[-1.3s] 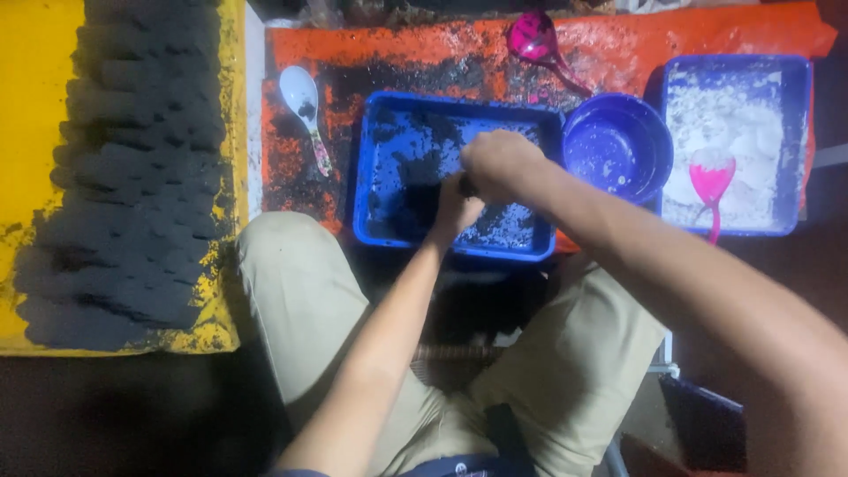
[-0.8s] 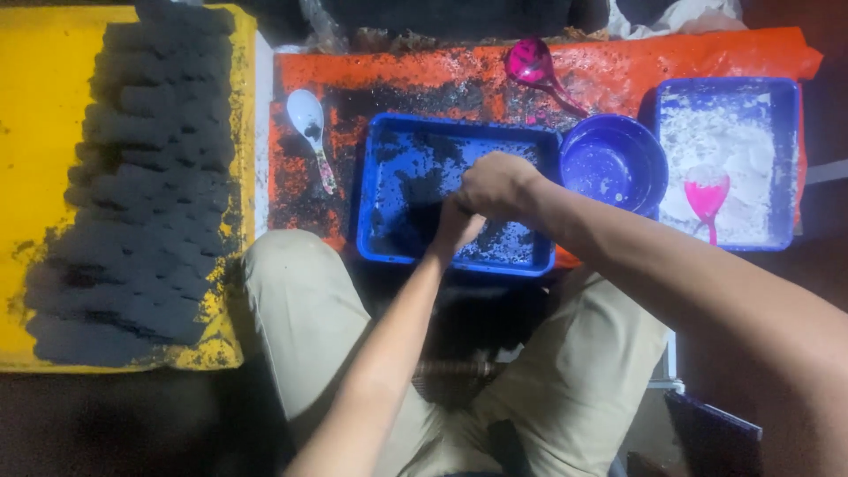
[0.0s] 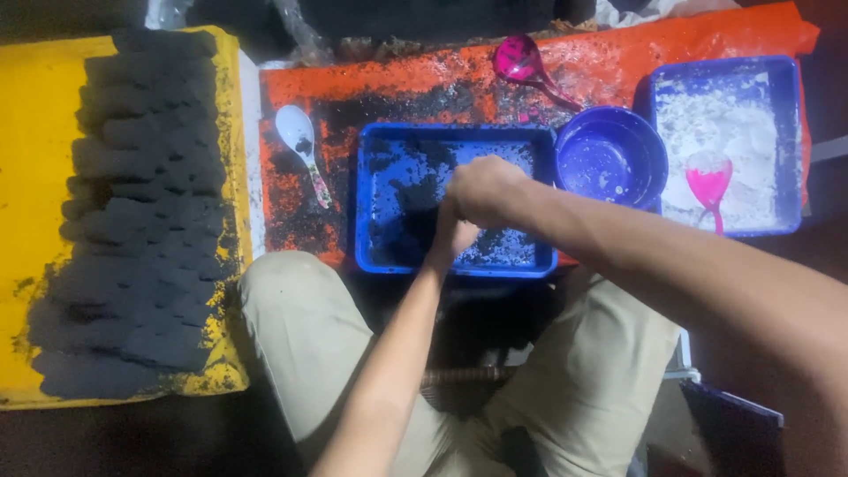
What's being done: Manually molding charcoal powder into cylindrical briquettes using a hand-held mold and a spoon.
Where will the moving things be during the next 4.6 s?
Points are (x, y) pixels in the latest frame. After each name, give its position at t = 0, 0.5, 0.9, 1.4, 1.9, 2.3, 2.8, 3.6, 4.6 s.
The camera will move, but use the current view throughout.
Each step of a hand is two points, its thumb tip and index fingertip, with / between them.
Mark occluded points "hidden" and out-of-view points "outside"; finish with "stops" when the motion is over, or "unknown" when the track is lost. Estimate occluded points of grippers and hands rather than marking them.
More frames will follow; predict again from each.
right hand: (468, 206)/(475, 212) (478, 212)/(480, 215) (467, 206)/(470, 207) (471, 205)/(477, 204) (476, 209)/(476, 212) (470, 209)/(472, 210) (468, 200)/(479, 199) (479, 220)/(484, 220) (476, 212)/(480, 214)

